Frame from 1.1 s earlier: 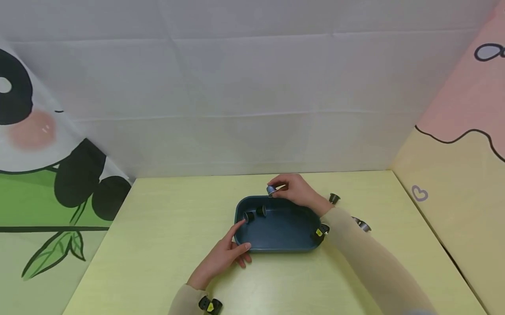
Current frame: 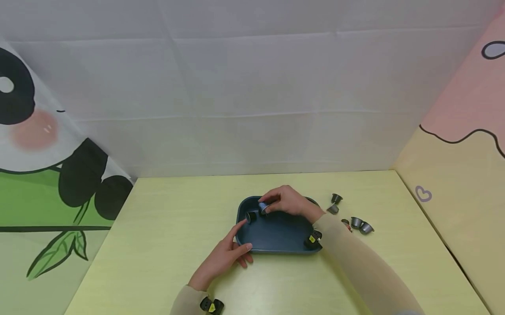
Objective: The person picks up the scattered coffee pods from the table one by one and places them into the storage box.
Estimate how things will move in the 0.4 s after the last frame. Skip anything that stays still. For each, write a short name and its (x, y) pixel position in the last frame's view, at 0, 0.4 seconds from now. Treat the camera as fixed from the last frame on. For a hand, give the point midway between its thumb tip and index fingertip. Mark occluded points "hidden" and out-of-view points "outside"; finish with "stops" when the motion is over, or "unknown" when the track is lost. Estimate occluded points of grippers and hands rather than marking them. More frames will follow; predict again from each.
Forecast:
light blue coffee pod: (263, 207) (261, 219)
right hand: (255, 206) (254, 217)

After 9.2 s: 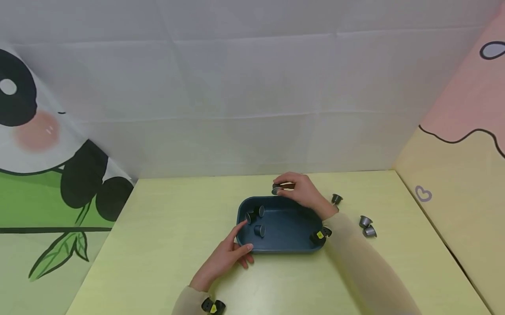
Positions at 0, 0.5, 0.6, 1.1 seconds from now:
dark gray coffee pod: (276, 189) (271, 207) (270, 209) (270, 220)
right hand: (268, 188) (263, 203) (262, 206) (261, 218)

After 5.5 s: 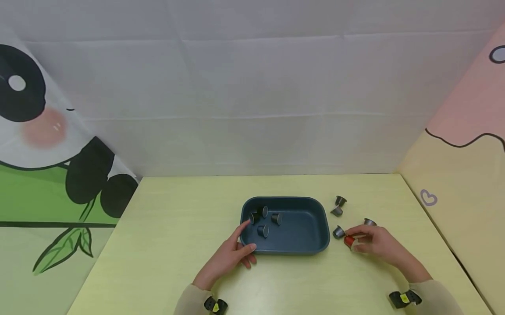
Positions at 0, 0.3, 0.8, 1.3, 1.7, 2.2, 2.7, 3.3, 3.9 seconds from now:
red coffee pod: (350, 242) (349, 241) (349, 242) (350, 243) (351, 242) (354, 237) (358, 230) (353, 220) (342, 207)
right hand: (341, 241) (340, 241) (340, 241) (339, 242) (340, 241) (343, 237) (348, 230) (344, 220) (331, 208)

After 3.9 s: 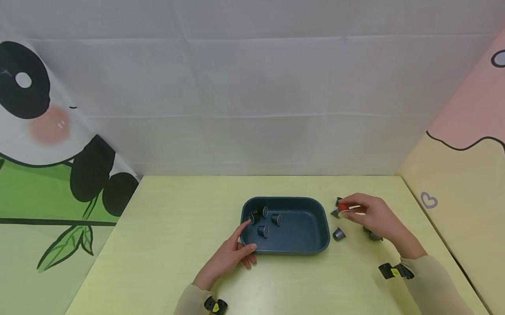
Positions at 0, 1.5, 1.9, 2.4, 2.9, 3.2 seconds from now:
red coffee pod: (343, 208) (302, 188) (292, 188) (285, 186) (282, 188) (280, 191)
right hand: (332, 209) (293, 188) (285, 188) (278, 187) (275, 188) (272, 192)

